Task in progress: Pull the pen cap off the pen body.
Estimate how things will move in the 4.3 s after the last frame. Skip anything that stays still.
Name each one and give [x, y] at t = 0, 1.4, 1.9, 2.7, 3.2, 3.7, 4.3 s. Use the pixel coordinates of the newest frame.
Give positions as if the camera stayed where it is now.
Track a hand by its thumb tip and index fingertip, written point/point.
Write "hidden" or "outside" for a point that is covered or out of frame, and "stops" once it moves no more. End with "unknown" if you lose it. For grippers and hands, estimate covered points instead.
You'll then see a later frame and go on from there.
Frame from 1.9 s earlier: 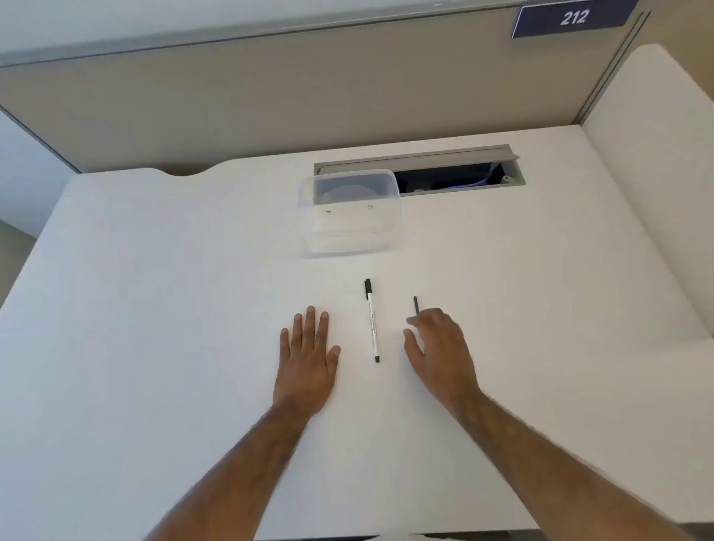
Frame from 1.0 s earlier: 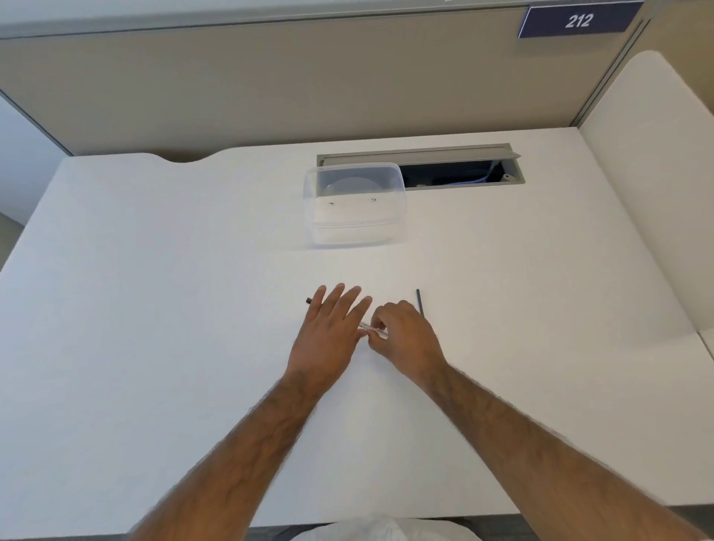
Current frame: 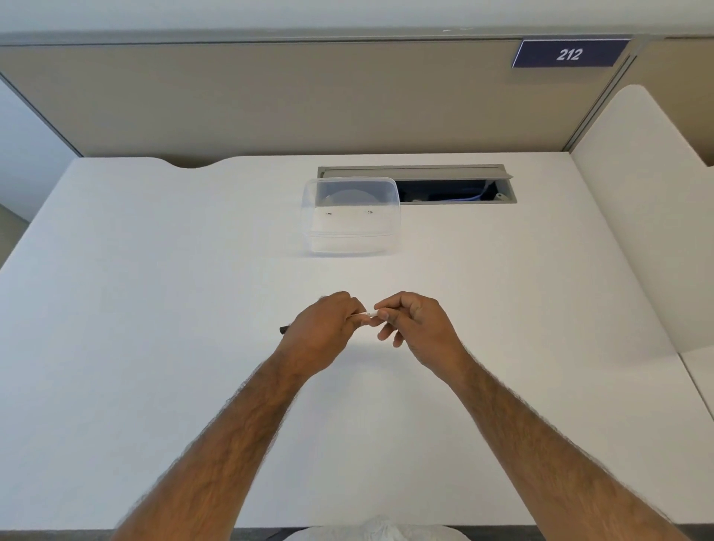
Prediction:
white pen tube with black end: [357, 317] [374, 309] [373, 309] [349, 308] [364, 305] [351, 305] [353, 305]
left hand: [365, 312]/[361, 322] [366, 307]/[365, 315] [368, 310]/[363, 310] [365, 312]/[357, 308] [367, 304]/[362, 310] [367, 303]/[358, 307] [368, 303]/[364, 309]

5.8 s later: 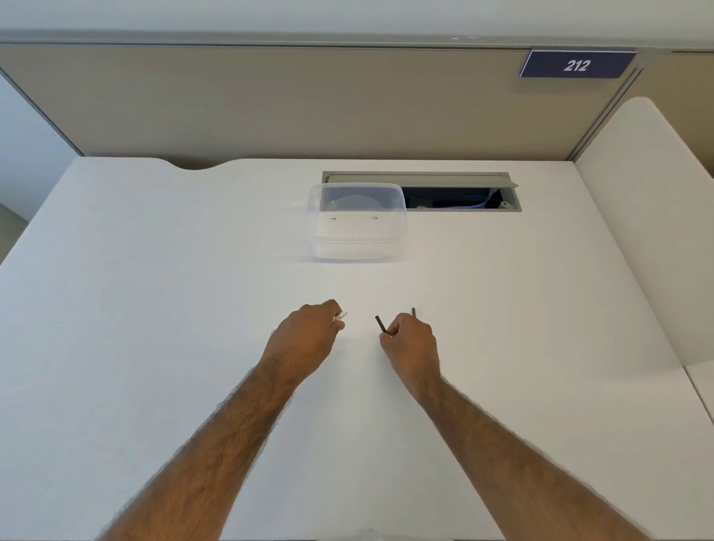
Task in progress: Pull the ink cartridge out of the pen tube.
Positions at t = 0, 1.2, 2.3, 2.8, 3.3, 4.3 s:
white pen tube with black end: [338, 318] [326, 352] [362, 319] [357, 295] [352, 296] [353, 289]
left hand: [337, 317]/[334, 319] [331, 311]/[330, 314] [362, 316]/[363, 320] [352, 301]/[353, 310] [349, 304]/[348, 317] [346, 302]/[353, 312]
right hand: [392, 339]/[389, 339] [359, 346]/[364, 349] [371, 324]/[365, 314] [360, 298]/[357, 304] [357, 301]/[356, 307] [355, 295]/[363, 302]

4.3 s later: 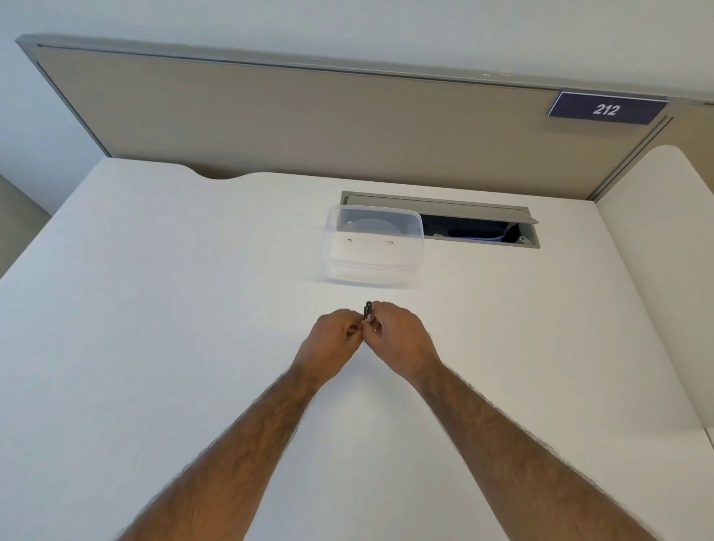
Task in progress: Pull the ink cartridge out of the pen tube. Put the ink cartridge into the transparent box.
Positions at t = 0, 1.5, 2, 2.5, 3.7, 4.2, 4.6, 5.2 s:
white pen tube with black end: [366, 317] [366, 306] [360, 300] [324, 298] [331, 337] [332, 343] [338, 343] [338, 347]
thin dark blue ink cartridge: hidden [362, 353] [353, 347] [339, 347] [355, 333] stops
left hand: [357, 330]/[363, 341] [359, 319]/[368, 323] [357, 316]/[363, 316] [326, 313]/[325, 316] [324, 346]/[331, 354] [324, 357]/[326, 362] [328, 356]/[334, 364] [318, 340]/[303, 310]
right hand: [367, 324]/[375, 332] [365, 312]/[366, 314] [362, 299]/[362, 303] [348, 351]/[354, 349] [331, 348]/[336, 354] [339, 363]/[338, 364] [347, 363]/[342, 364] [367, 334]/[368, 339]

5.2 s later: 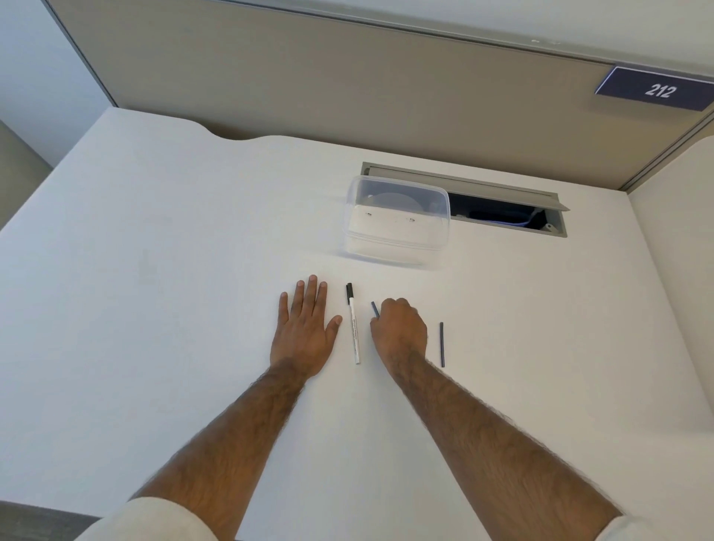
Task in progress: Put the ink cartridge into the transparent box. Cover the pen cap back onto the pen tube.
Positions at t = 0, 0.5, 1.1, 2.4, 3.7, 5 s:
white pen tube with black end: [354, 323] [354, 323] [354, 323] [353, 321] [364, 341] [365, 306]
thin dark blue ink cartridge: [376, 311] [389, 263] [385, 203] [392, 213] stops
thin dark blue ink cartridge: [442, 345] [442, 345] [442, 345] [442, 345] [442, 334] [441, 323]
left hand: [333, 315]/[319, 283] [331, 315]/[318, 283] [331, 317]/[318, 285] [328, 324]/[316, 291] [361, 334]/[366, 338] [359, 302]/[364, 302]
right hand: [385, 313]/[385, 318] [398, 264]/[399, 268] [399, 197]/[396, 198] [357, 327]/[362, 330] [459, 347]/[454, 338] [437, 323]/[437, 323]

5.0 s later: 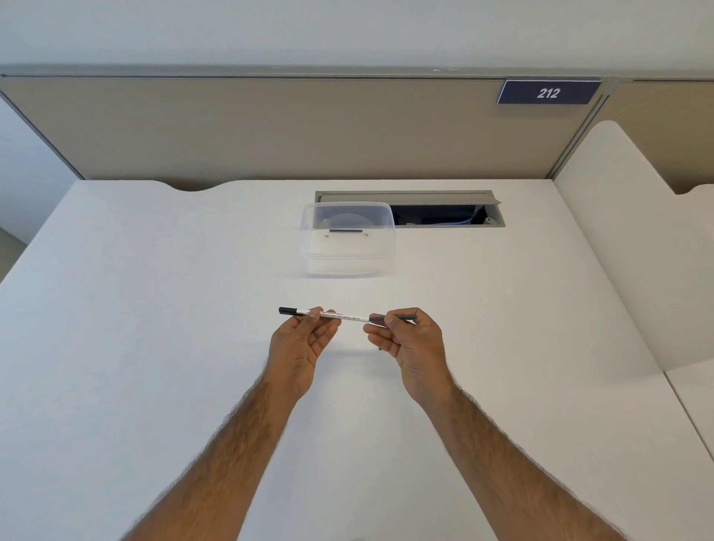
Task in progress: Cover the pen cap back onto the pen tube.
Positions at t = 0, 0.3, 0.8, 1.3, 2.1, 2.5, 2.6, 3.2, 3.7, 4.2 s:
white pen tube with black end: [325, 315] [332, 315] [343, 327] [347, 332] [329, 336] [328, 333] [330, 331] [331, 325] [335, 323] [338, 322]
short black pen cap: [379, 347] [379, 347] [379, 347] [379, 347] [379, 334] [379, 335] [379, 337] [385, 309] stops
thin dark blue ink cartridge: [393, 318] [397, 318] [406, 310] [382, 312] hidden hidden hidden hidden hidden hidden
left hand: [318, 312]/[323, 312] [327, 314]/[332, 314] [342, 332]/[341, 329] [354, 334]/[352, 334] [335, 337]/[336, 338] [334, 334]/[335, 335] [334, 333]/[335, 334] [335, 328]/[336, 329] [340, 326]/[341, 327] [339, 323]/[340, 325]
right hand: [388, 318]/[388, 318] [387, 316]/[385, 314] [393, 313]/[391, 311] [379, 318]/[381, 303] [380, 340]/[386, 340] [393, 339]/[390, 340] [395, 341]/[391, 340] [400, 311]/[395, 309] stops

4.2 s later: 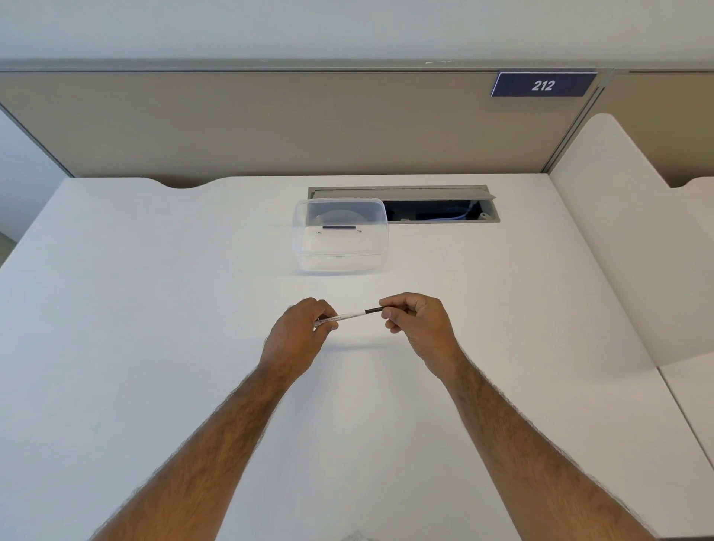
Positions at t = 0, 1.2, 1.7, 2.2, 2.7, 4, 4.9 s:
white pen tube with black end: [329, 320] [353, 320] [349, 322] [347, 322] [356, 321] stops
left hand: [331, 322]/[331, 324] [344, 315]/[345, 324] [352, 320]/[346, 327] [357, 318]/[353, 321] stops

